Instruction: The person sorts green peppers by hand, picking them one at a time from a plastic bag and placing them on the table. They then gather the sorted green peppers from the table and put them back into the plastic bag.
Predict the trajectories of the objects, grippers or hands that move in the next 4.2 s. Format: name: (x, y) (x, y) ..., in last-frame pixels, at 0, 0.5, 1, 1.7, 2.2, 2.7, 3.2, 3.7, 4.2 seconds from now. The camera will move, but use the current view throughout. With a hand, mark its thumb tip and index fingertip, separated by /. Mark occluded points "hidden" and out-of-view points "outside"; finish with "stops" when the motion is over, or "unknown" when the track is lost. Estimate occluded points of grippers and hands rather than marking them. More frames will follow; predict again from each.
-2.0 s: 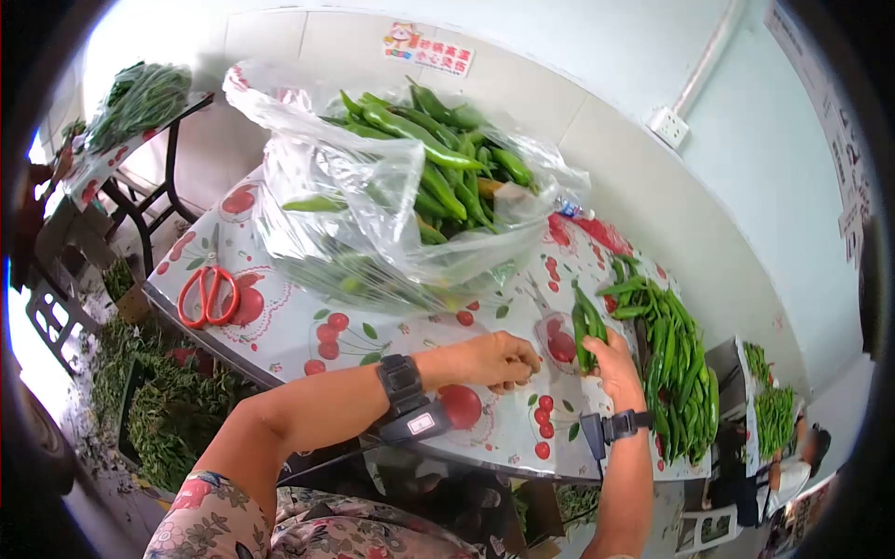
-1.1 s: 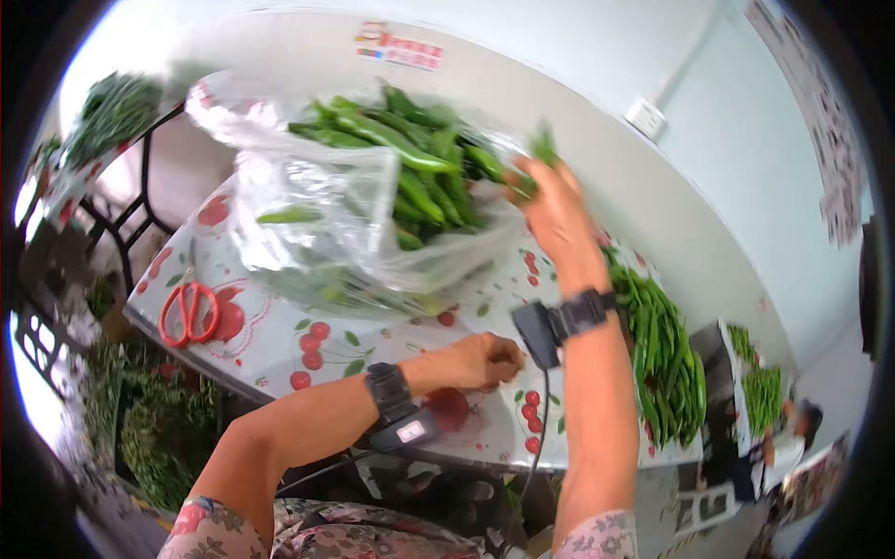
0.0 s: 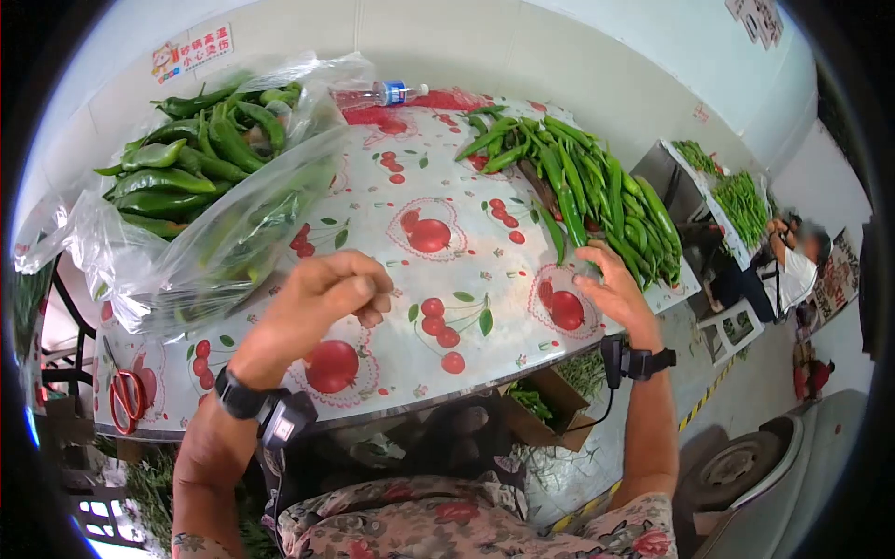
right hand: (580, 282)/(581, 254) (577, 292)/(578, 275) (576, 291)/(578, 275) (577, 289)/(579, 279) (580, 290)/(581, 277) (581, 288)/(582, 275) (578, 288)/(580, 278) (572, 242)/(582, 225) (569, 184)/(586, 163)

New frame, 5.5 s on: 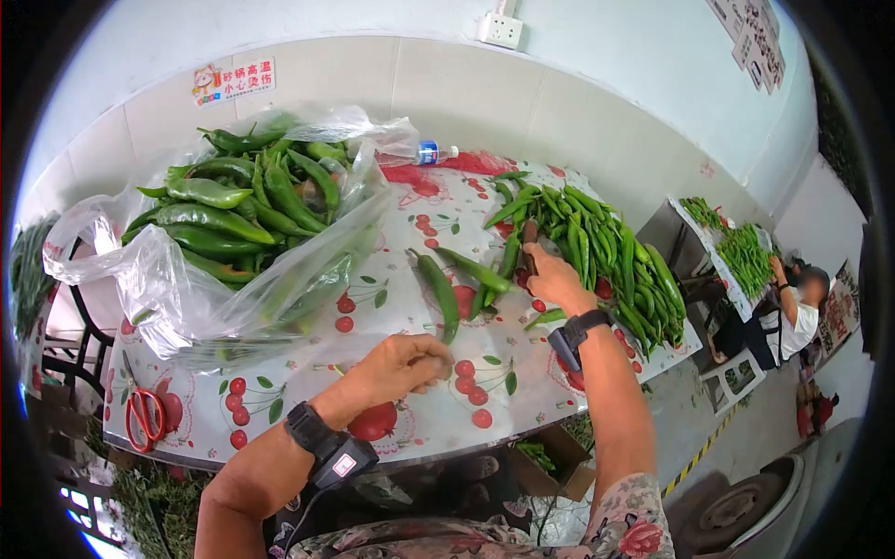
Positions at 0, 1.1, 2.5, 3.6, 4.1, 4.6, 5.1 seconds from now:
brown withered pepper: (530, 246) (330, 160) (335, 154) stops
pair of green peppers: (489, 268) hidden (476, 276) (449, 282) (453, 272) (490, 269) (481, 221)
right hand: (534, 277)/(531, 246) (353, 164)/(355, 148) (495, 262)/(503, 240) (463, 304)/(462, 257) (476, 300)/(472, 261) (511, 276)/(510, 261) (511, 238)/(503, 219)

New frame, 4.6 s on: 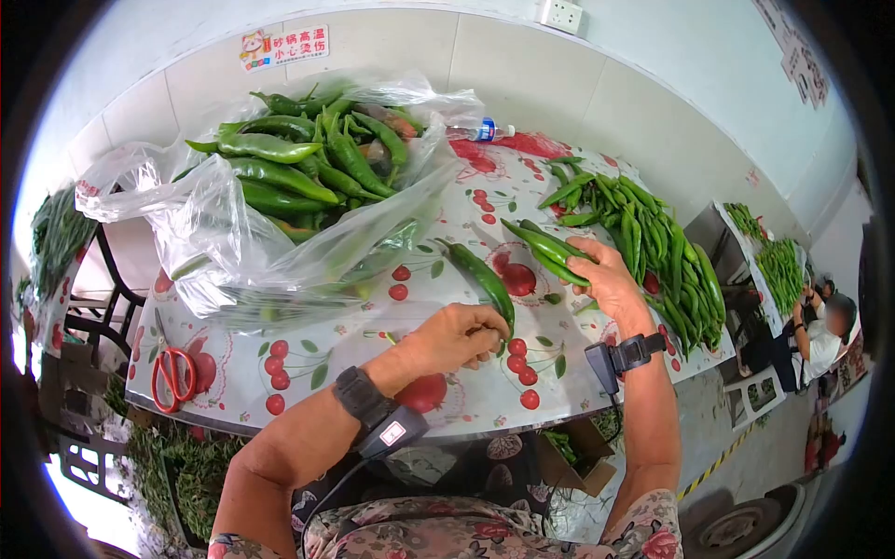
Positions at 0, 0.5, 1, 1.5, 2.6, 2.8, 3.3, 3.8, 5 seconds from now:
pair of green peppers: (548, 250) (548, 200) (342, 122) (328, 139) (322, 139) hidden hidden hidden hidden
slim light green pepper: hidden (593, 314) (593, 314) (593, 314) (593, 314) (593, 314) (593, 314) (608, 305) (485, 271)
right hand: (571, 259)/(569, 244) (579, 219)/(569, 200) (369, 134)/(372, 109) (343, 154)/(345, 131) (364, 125)/(371, 114) (317, 157)/(323, 141) (550, 237)/(546, 224) (636, 317)/(636, 305) (521, 290)/(520, 276)

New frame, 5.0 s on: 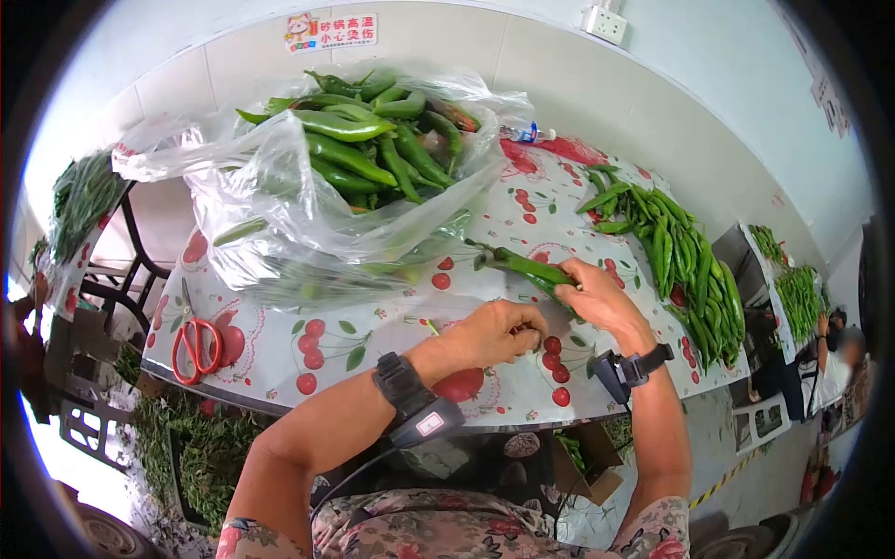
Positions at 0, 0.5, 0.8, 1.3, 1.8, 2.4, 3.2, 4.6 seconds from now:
long dark green pepper: (536, 277) (536, 277) (536, 277) (536, 277) (528, 273) (520, 270) (511, 269) (435, 122)
slim light green pepper: (531, 267) (519, 273) (504, 296) (584, 188) (387, 192) (391, 205) stops
left hand: (536, 340)/(544, 336) (535, 340)/(543, 336) (536, 338)/(541, 337) (534, 339)/(543, 336) (519, 351)/(542, 329) (533, 338)/(541, 335) (533, 341)/(540, 336) (518, 354)/(525, 333)
right hand: (561, 290)/(560, 276) (572, 277)/(564, 262) (545, 289)/(550, 276) (638, 198)/(637, 187) (433, 186)/(434, 177) (554, 312)/(573, 303) (565, 291)/(562, 285) (375, 171)/(370, 155)

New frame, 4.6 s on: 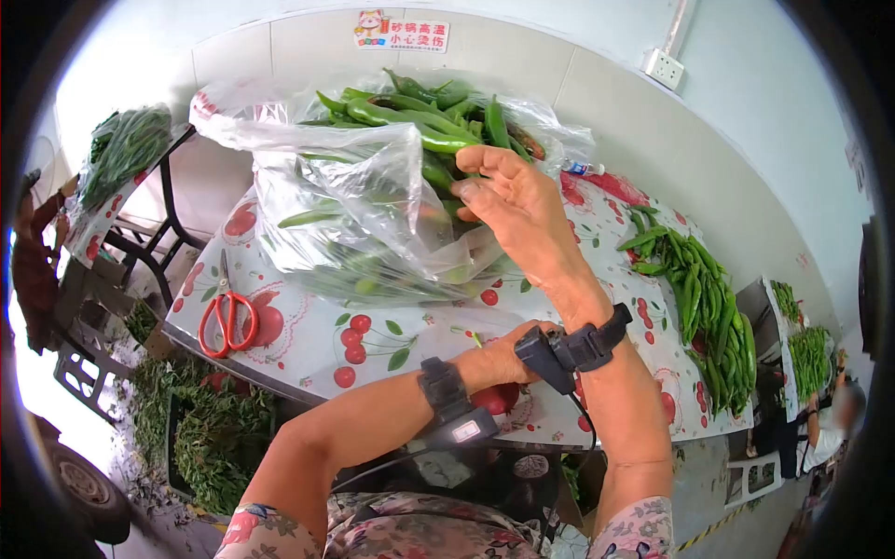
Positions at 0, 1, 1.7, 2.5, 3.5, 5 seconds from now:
clear plastic bag of peppers: (392, 193) (396, 186) (406, 184) (414, 195) stops
right hand: (466, 184)/(459, 166) (534, 137)/(524, 135) (570, 168)/(549, 182) (383, 384)/(355, 323) (766, 353)/(772, 343) (700, 380)/(727, 365)

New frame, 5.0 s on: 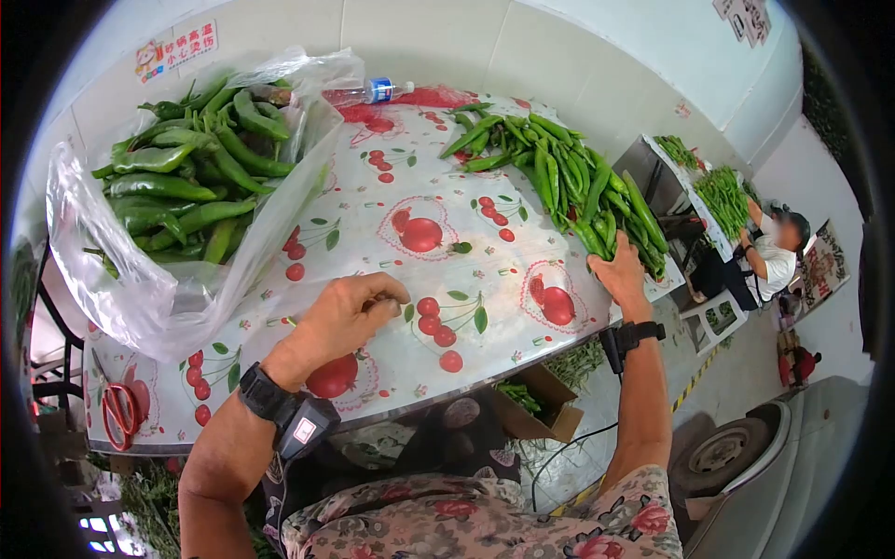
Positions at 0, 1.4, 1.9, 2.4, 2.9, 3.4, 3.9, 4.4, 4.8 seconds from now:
bunch of curved green peppers: (597, 233) (428, 264) stops
long straight green pepper: hidden (561, 259) (550, 248) (439, 204) (439, 204) (439, 204) (439, 204) (415, 196) (380, 196)
two short green peppers: hidden hidden hidden (516, 181) (522, 167) (517, 166) (532, 189) (452, 197) (414, 195)
right hand: (593, 258)/(621, 231) (556, 211)/(558, 201) (572, 272)/(570, 247) (517, 166)/(546, 148) (519, 189)/(541, 166) (509, 190)/(532, 162) (537, 213)/(547, 188) (461, 220)/(464, 198) (452, 202)/(456, 200)

